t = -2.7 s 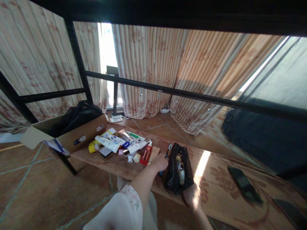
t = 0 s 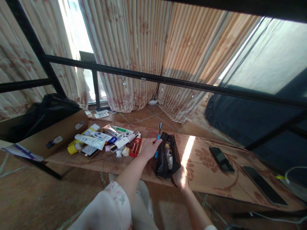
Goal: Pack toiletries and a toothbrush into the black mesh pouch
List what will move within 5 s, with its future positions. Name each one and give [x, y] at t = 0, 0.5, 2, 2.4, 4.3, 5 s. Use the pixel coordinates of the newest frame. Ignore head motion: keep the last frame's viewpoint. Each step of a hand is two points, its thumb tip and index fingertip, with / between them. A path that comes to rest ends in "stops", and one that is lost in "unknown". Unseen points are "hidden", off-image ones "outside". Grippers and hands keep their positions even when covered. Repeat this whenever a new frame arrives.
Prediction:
left hand: [161, 140]/[157, 148] [161, 142]/[160, 144] [157, 139]/[160, 139] [157, 139]/[161, 139] [159, 137]/[157, 142] [157, 136]/[156, 144]

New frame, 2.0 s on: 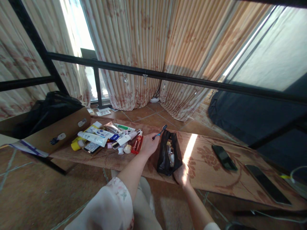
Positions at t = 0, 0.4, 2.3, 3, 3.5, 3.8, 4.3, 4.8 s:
left hand: [159, 136]/[162, 136] [158, 136]/[162, 137] [161, 135]/[159, 139] stops

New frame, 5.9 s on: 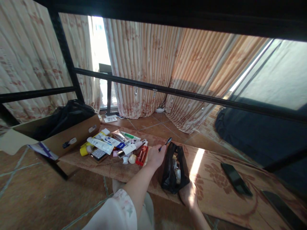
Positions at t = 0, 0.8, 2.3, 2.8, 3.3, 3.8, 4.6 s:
blue and black toothbrush: [162, 148] [163, 148] [162, 151] [159, 154] stops
left hand: [165, 146]/[164, 154] [163, 147]/[165, 154] [166, 150]/[163, 151] [163, 152]/[163, 150] [163, 149]/[164, 147] [164, 145]/[164, 144] [163, 144]/[164, 147]

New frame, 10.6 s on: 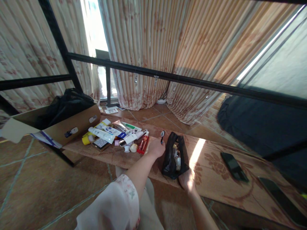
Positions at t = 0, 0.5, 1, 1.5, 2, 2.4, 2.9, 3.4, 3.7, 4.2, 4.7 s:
left hand: [163, 142]/[163, 143] [163, 141]/[163, 142] [163, 141]/[163, 142] [163, 141]/[163, 142] [164, 141]/[164, 142] [164, 141]/[164, 142] [163, 141]/[164, 142] [163, 140]/[164, 140] [163, 140]/[164, 139] [164, 138]/[166, 136] [166, 132]/[168, 134]

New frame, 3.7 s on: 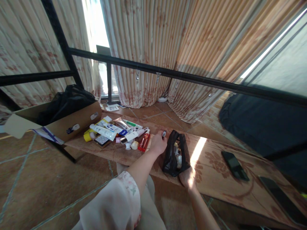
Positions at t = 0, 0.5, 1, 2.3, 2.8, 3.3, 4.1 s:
left hand: [164, 138]/[165, 137] [165, 136]/[167, 134] [167, 130]/[169, 132] [172, 132]/[169, 136] [167, 134]/[167, 131] [167, 132]/[167, 131] [168, 132]/[168, 134]

